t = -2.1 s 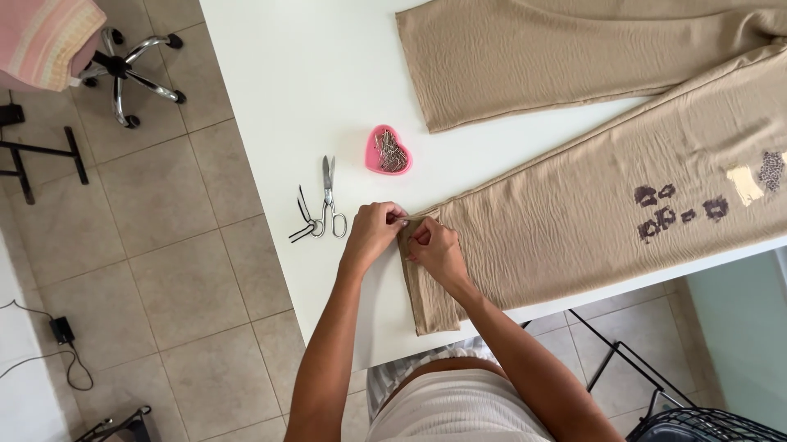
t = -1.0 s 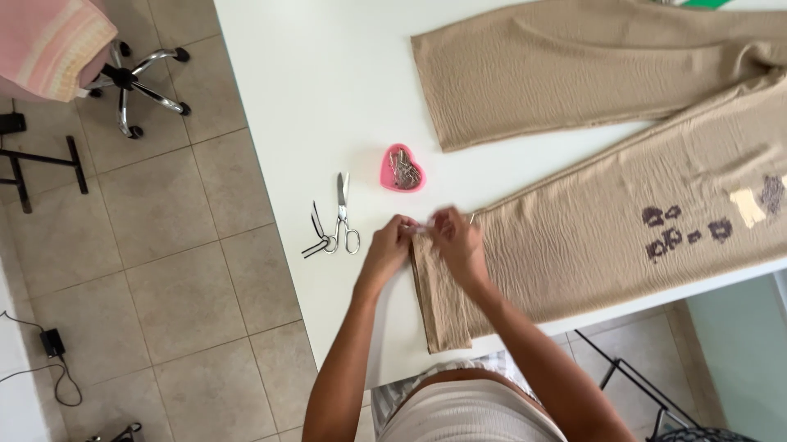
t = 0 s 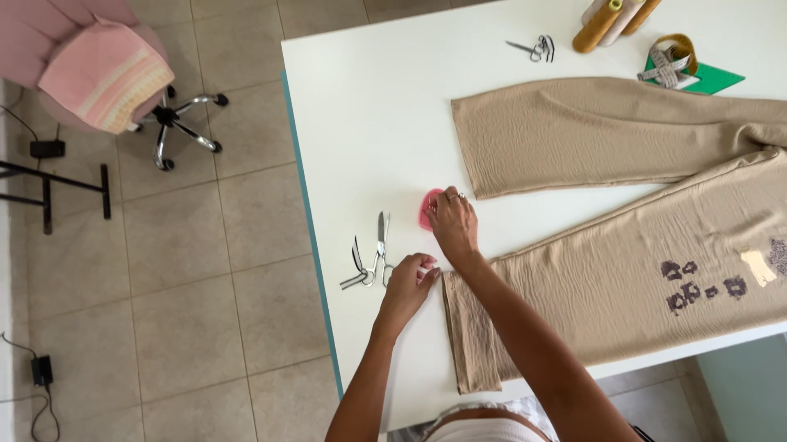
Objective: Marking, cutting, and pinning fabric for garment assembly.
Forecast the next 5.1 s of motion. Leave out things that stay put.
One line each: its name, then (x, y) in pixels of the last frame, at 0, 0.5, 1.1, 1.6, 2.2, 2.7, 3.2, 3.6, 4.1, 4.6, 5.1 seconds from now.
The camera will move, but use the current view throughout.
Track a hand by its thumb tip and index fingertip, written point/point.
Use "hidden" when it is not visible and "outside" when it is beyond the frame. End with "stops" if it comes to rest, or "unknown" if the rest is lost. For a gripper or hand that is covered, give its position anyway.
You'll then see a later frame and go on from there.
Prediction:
beige trousers with printed patches: (617, 273) (617, 273) (617, 273) (633, 273) (639, 270) (640, 271) (637, 271) (638, 269) (627, 264) stops
small sewing pin: hidden hidden (463, 223) (491, 297) (483, 282) (480, 277) (477, 280) (477, 277) hidden hidden hidden
left hand: (439, 270)/(435, 263) (415, 248)/(417, 233) (457, 220)/(460, 220) (481, 284)/(473, 259) (481, 271)/(477, 267) (489, 267)/(489, 264) (482, 264)/(483, 259) (479, 265)/(481, 257) (501, 309)/(493, 270) (437, 343)/(423, 312) (473, 401)/(439, 386)
right hand: (429, 213)/(436, 209) (443, 211)/(447, 212) (467, 229)/(469, 222) (492, 301)/(494, 298) (482, 288)/(485, 287) (482, 284)/(484, 284) (479, 285)/(483, 284) (481, 279)/(493, 285) (494, 239)/(498, 232) (449, 207)/(439, 214) (440, 216)/(436, 216)

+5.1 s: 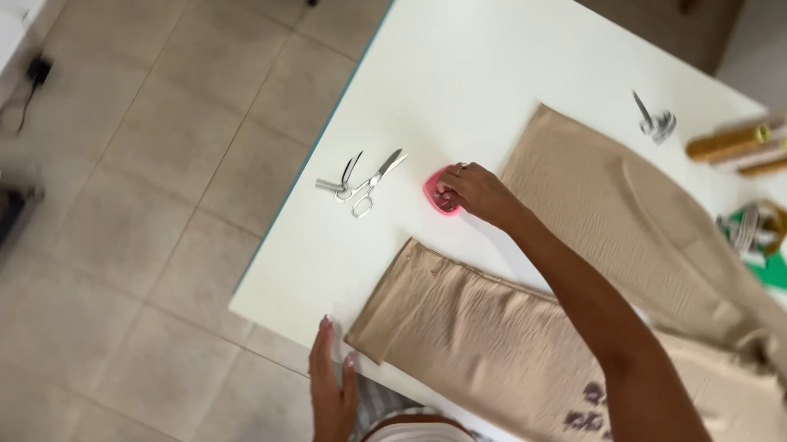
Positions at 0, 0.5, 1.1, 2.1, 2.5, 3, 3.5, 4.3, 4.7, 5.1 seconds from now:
beige trousers with printed patches: (566, 362) (566, 362) (527, 375) (519, 378) (523, 380) (519, 380) stops
small sewing pin: hidden hidden (450, 206) (387, 341) hidden hidden hidden hidden (372, 328) (370, 324)
left hand: (344, 359)/(328, 326) (355, 353)/(343, 334) (377, 338)/(361, 330) (343, 339)/(362, 337) (369, 350)/(366, 338) (362, 349)/(357, 355) (366, 349)/(369, 348) (360, 352)/(347, 352) (366, 350)/(357, 353) (358, 353)/(346, 347)
right hand: (445, 196)/(442, 193) (449, 192)/(443, 184) (450, 201)/(450, 196) (389, 350)/(385, 345) (428, 305)/(426, 306) (411, 282)/(402, 273) (403, 284)/(406, 285) (398, 298)/(399, 298) (378, 326)/(373, 327) (381, 320)/(378, 326)

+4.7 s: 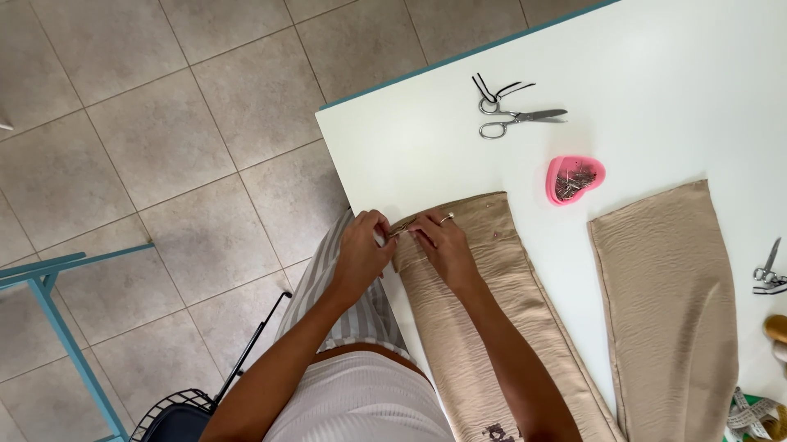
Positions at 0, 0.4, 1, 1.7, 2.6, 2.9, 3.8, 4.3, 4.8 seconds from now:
beige trousers with printed patches: (494, 366) (497, 366) (499, 368) (498, 368) (530, 371) (530, 371) (508, 366) (499, 365) (496, 365)
small sewing pin: hidden hidden hidden hidden hidden hidden (580, 181) (510, 226) (480, 224)
left hand: (396, 240)/(388, 235) (390, 236)/(384, 223) (393, 236)/(391, 223) (394, 238)/(387, 223) (442, 279)/(452, 239) (408, 265)/(419, 234) (404, 255)/(405, 260) (406, 266)/(402, 258) (405, 272)/(401, 259)
right hand: (412, 233)/(408, 229) (419, 229)/(413, 231) (415, 229)/(408, 229) (414, 232)/(411, 227) (481, 211)/(503, 178) (580, 187)/(583, 182) (582, 182)/(588, 169) (511, 228)/(511, 221) (491, 220)/(491, 216)

